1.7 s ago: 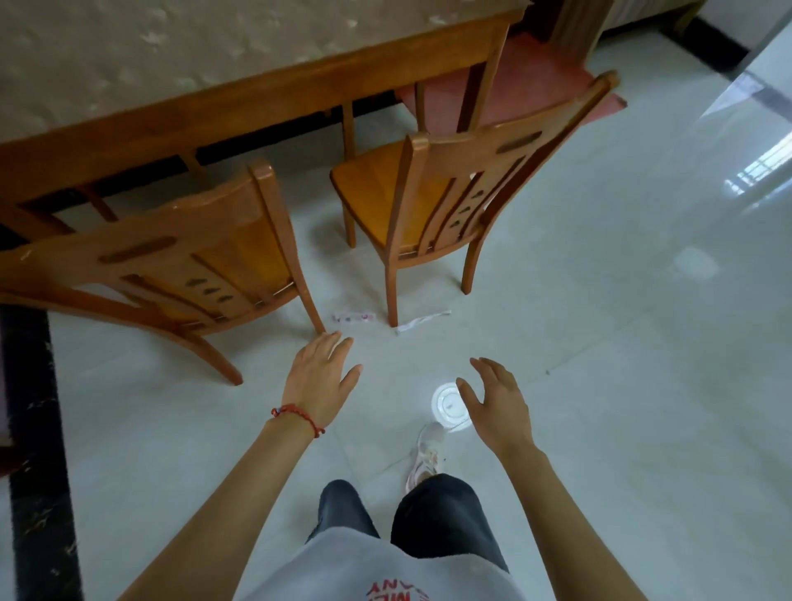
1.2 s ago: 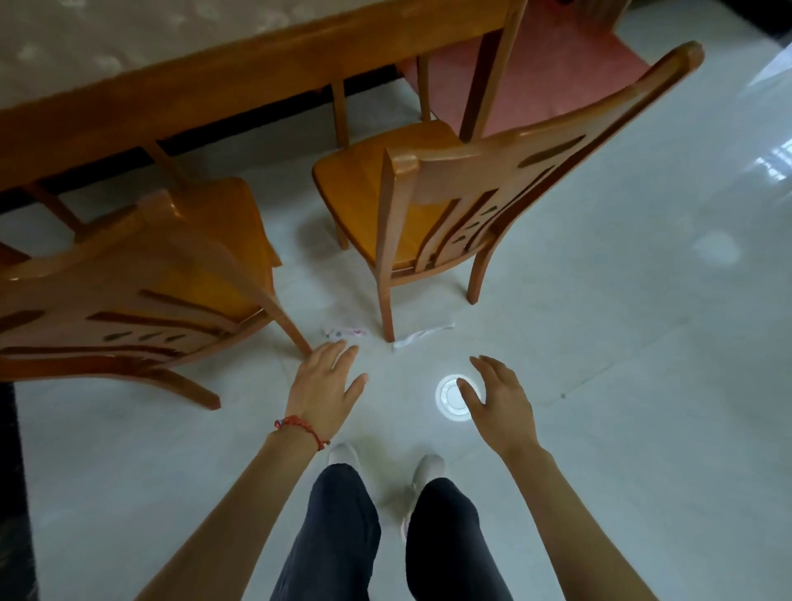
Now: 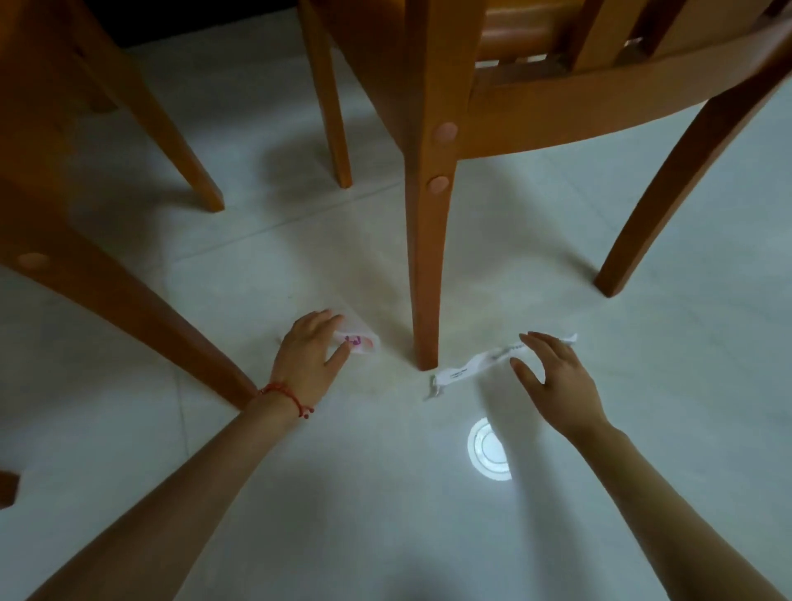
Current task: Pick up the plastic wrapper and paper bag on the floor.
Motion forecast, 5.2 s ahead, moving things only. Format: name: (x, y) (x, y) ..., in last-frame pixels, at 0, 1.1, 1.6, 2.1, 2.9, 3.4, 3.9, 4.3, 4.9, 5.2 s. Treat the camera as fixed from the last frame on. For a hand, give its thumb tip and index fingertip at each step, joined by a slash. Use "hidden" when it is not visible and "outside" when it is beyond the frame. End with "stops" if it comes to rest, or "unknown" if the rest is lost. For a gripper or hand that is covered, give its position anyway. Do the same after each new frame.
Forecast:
clear plastic wrapper with pink label: (346, 337) (358, 392) (366, 384) (357, 392) (347, 451) (343, 511) hidden hidden hidden hidden
long white and yellow paper bag: (497, 357) (497, 357) (497, 357) (495, 361) (490, 469) (587, 545) hidden hidden hidden hidden
left hand: (347, 340)/(338, 314) (349, 398)/(356, 359) (349, 370)/(350, 365) (342, 381)/(342, 376) (329, 443)/(326, 437) (312, 500)/(318, 505) unknown
right hand: (515, 362)/(520, 337) (526, 366)/(530, 343) (525, 358)/(531, 335) (497, 376)/(482, 351) (471, 446)/(467, 455) (558, 491)/(551, 503) unknown

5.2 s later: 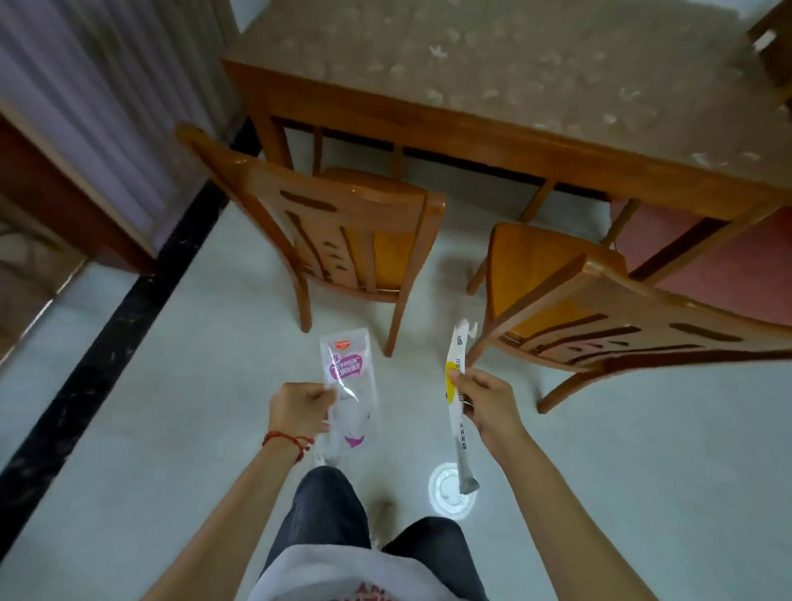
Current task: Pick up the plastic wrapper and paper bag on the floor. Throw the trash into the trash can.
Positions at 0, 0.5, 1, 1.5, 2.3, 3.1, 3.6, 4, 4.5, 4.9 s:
clear plastic wrapper with pink label: (350, 390) (183, 490) outside outside outside outside outside outside stops
long white and yellow paper bag: (458, 406) (306, 440) outside outside outside outside outside outside outside outside
left hand: (329, 390)/(333, 405) (142, 513)/(153, 515) outside outside outside outside outside outside outside outside
right hand: (447, 373)/(445, 379) (266, 422)/(268, 431) outside outside outside outside outside outside outside outside

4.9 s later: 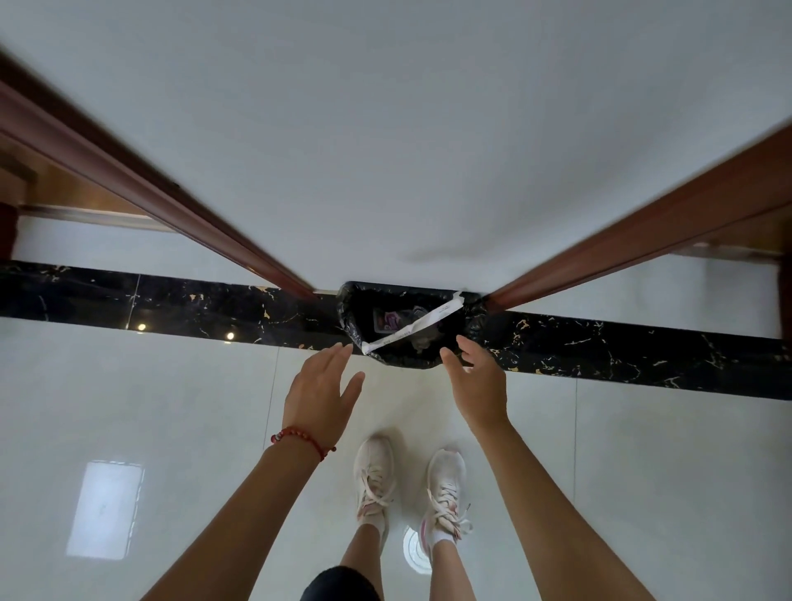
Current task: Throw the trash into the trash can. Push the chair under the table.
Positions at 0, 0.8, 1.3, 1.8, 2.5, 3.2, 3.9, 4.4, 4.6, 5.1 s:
left hand: (358, 371)/(347, 343) (433, 446)/(400, 356) (633, 531)/(601, 404) unknown
right hand: (445, 349)/(456, 335) (650, 437)/(668, 352) outside unknown

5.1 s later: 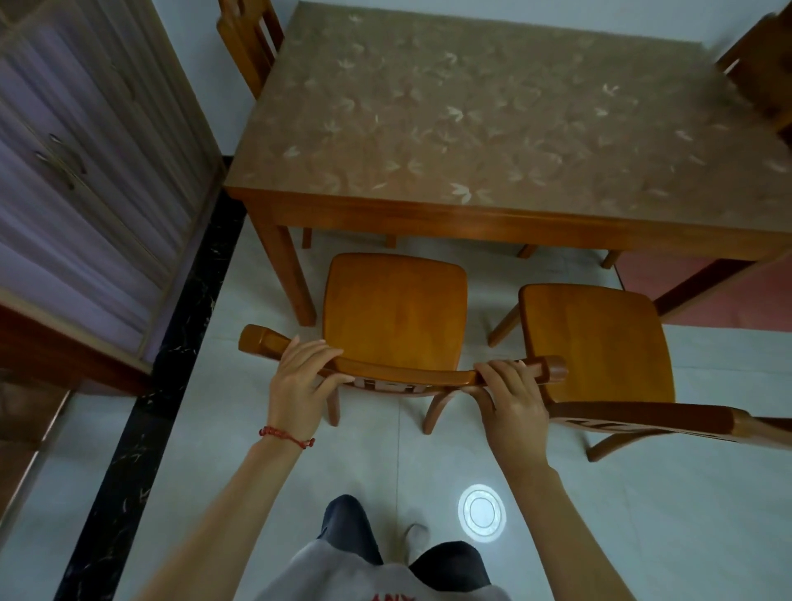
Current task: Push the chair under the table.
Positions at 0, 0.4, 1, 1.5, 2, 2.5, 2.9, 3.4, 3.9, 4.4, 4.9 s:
wooden dining chair with slatted back: (394, 353) (393, 344) (396, 319) (399, 297) (407, 282) (408, 274) stops
left hand: (351, 376)/(339, 354) (352, 357)/(344, 335) (359, 306)/(354, 290) (368, 255)/(362, 239) (390, 222)/(382, 208) (394, 202)/(385, 190) (394, 199)/(385, 187) (392, 199)/(379, 180) (367, 251)/(353, 226) (367, 356)/(359, 323) (501, 440)/(498, 396)
right hand: (475, 391)/(483, 368) (476, 369)/(482, 346) (474, 321)/(480, 301) (471, 267)/(477, 254) (484, 228)/(488, 216) (484, 212)/(488, 199) (482, 206)/(486, 195) (478, 204)/(483, 190) (467, 263)/(479, 245) (470, 371)/(488, 348) (594, 492)/(616, 467)

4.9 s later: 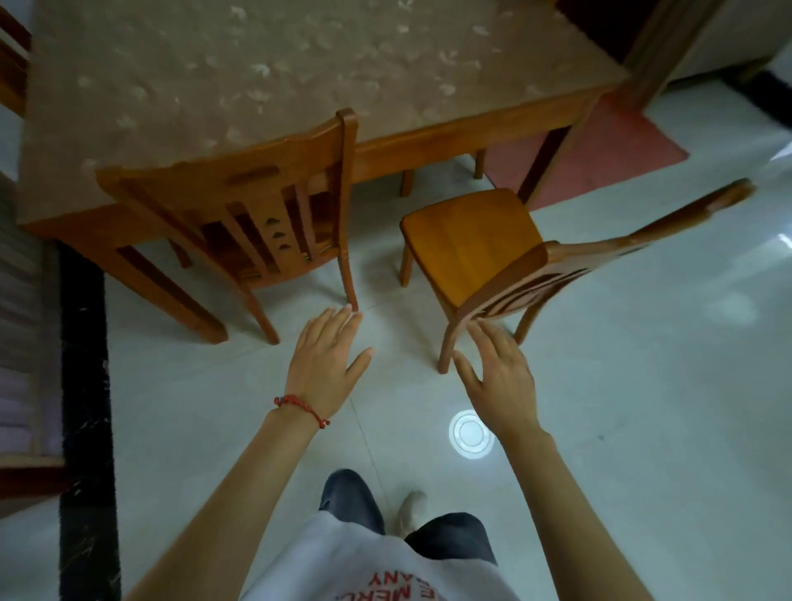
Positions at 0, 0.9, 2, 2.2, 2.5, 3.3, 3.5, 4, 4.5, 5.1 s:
wooden dining chair with slatted back: (507, 273) (507, 273) (507, 273) (507, 273) (507, 273) (507, 273) (507, 273) (510, 268) (509, 264) (493, 234)
left hand: (369, 347)/(356, 311) (641, 458)/(652, 421) outside outside outside (720, 280)/(679, 271) (688, 252)/(654, 256) (635, 226)/(627, 245) (624, 218)/(616, 239) (586, 166)/(585, 189)
right hand: (454, 352)/(470, 326) (714, 580)/(748, 580) outside outside outside (779, 251)/(748, 239) (751, 225)/(722, 231) (694, 206)/(693, 224) (685, 195)/(687, 211) (643, 146)/(646, 157)

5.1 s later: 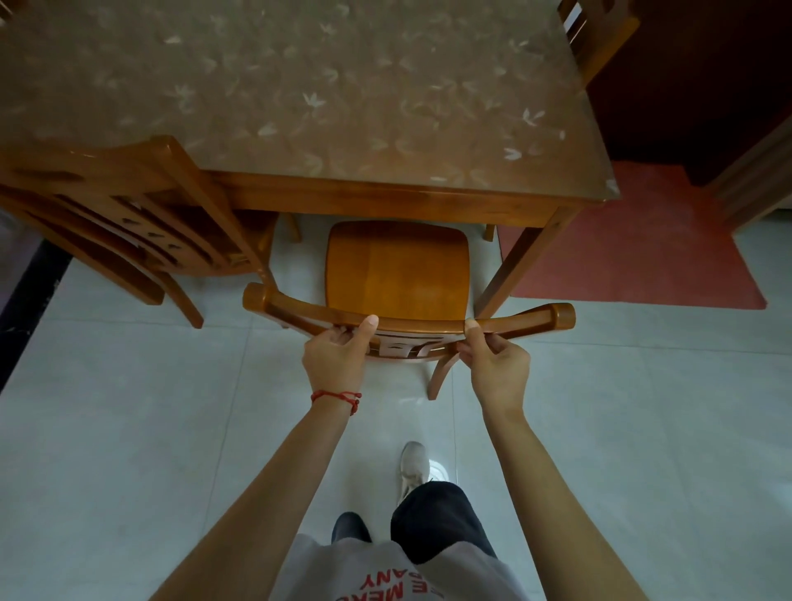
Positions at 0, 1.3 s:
wooden dining chair with slatted back: (400, 320) (406, 226)
left hand: (371, 313)/(366, 341) (379, 166)/(383, 181)
right hand: (469, 318)/(461, 335) (456, 173)/(448, 196)

